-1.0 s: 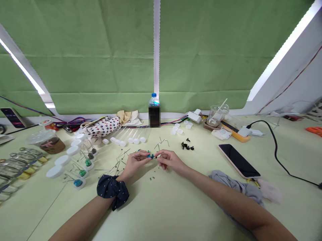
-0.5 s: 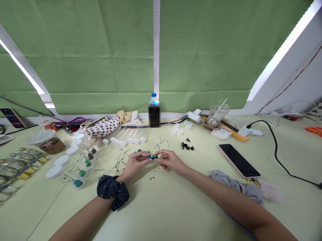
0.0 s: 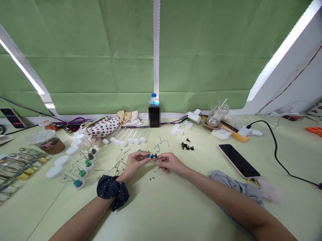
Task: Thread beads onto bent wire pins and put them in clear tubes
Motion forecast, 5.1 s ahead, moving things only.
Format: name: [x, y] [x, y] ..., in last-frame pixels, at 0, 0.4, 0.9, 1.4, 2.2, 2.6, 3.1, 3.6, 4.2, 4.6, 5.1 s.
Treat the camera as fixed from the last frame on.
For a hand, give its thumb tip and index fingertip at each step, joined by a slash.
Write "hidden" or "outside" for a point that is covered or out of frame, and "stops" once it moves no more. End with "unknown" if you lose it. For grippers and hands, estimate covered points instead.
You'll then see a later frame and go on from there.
right hand: [157, 163]/[154, 162] [157, 162]/[155, 162] [158, 161]/[154, 158] [158, 162]/[154, 155] [157, 162]/[154, 162] [158, 161]/[153, 156] [157, 164]/[153, 156] [157, 162]/[153, 161] [157, 161]/[153, 154] [157, 164]/[153, 161] [158, 161]/[153, 159]

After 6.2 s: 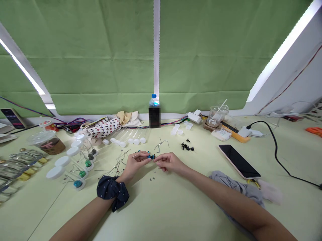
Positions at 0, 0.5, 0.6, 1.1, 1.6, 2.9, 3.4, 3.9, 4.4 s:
blue bead with black fitting: [152, 157] [153, 158] [153, 158] [152, 159] [152, 160] [154, 166] [158, 161] [159, 161] [167, 144]
bent wire pin: [156, 158] [157, 158] [157, 158] [157, 158] [157, 159] [158, 162] [162, 155] [163, 154] [172, 139]
clear tube with white base: [138, 136] [138, 136] [138, 136] [138, 136] [138, 136] [138, 136] [138, 136] [139, 132] [149, 144]
left hand: [150, 160]/[149, 156] [151, 161]/[151, 157] [151, 161]/[151, 157] [152, 162]/[151, 158] [152, 163]/[151, 158] [158, 167]/[159, 167] [147, 144]/[146, 139] [145, 139]/[143, 137] [144, 152]/[144, 149]
right hand: [157, 164]/[154, 163] [158, 162]/[153, 155] [158, 163]/[153, 155] [156, 160]/[156, 159] [156, 160]/[156, 161] [160, 156]/[156, 157] [165, 147]/[161, 151] [166, 146]/[161, 151] [180, 133]/[174, 136]

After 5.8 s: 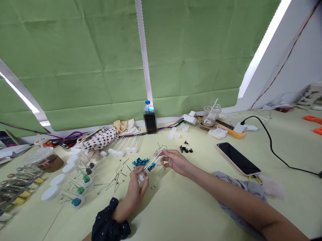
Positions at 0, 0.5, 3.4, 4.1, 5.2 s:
blue bead with black fitting: [152, 166] [150, 168] hidden [144, 174] [142, 172]
bent wire pin: [158, 159] [157, 161] hidden [152, 164] [149, 162]
right hand: [164, 150]/[158, 155] [165, 152]/[159, 157] [166, 153]/[166, 155] [164, 150]/[162, 151] [168, 141]/[169, 138]

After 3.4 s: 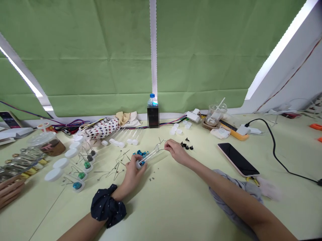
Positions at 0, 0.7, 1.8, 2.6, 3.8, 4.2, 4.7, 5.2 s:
white tube cap: [173, 133] [173, 133] [172, 133] [162, 147] [164, 150] [164, 149] [164, 151] [157, 148]
right hand: [167, 147]/[166, 150] [166, 144]/[163, 145] [170, 136]/[171, 133] [162, 153]/[157, 146] [164, 156]/[159, 150] [165, 156]/[159, 150] [165, 157]/[158, 152] [159, 156]/[152, 142]

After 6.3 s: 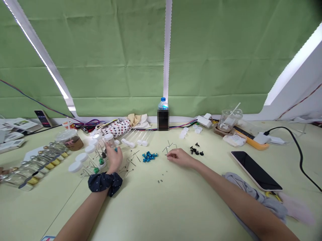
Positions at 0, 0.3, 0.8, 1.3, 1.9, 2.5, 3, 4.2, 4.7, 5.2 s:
clear tube with white base: [120, 147] [112, 144] stops
white tube cap: [117, 139] [107, 137] stops
blue bead: hidden hidden hidden hidden hidden [145, 157] [141, 155] [153, 166] stops

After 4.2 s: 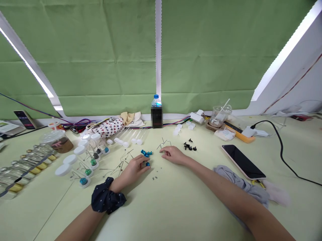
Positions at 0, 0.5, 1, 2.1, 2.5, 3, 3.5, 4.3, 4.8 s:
blue bead: [147, 164] [148, 165] [148, 165] [148, 165] [148, 165] [150, 166] [150, 166] [150, 167] [153, 169]
bent wire pin: [126, 155] [126, 155] [127, 155] [151, 160] [153, 159] [153, 159] [157, 155] [154, 161] [155, 161]
left hand: [149, 167]/[152, 161] [132, 152]/[131, 151] [128, 156]/[127, 159] [149, 164]/[149, 161] [150, 168]/[150, 164] [151, 168]/[152, 165] [153, 167]/[153, 164] [154, 170]/[153, 166] [154, 170]/[158, 165]
right hand: [163, 156]/[160, 154] [163, 156]/[161, 155] [164, 156]/[161, 155] [154, 160]/[154, 161] [156, 154]/[154, 157] [157, 154]/[154, 158] [158, 152]/[156, 156] [157, 155]/[155, 160] [158, 153]/[157, 159]

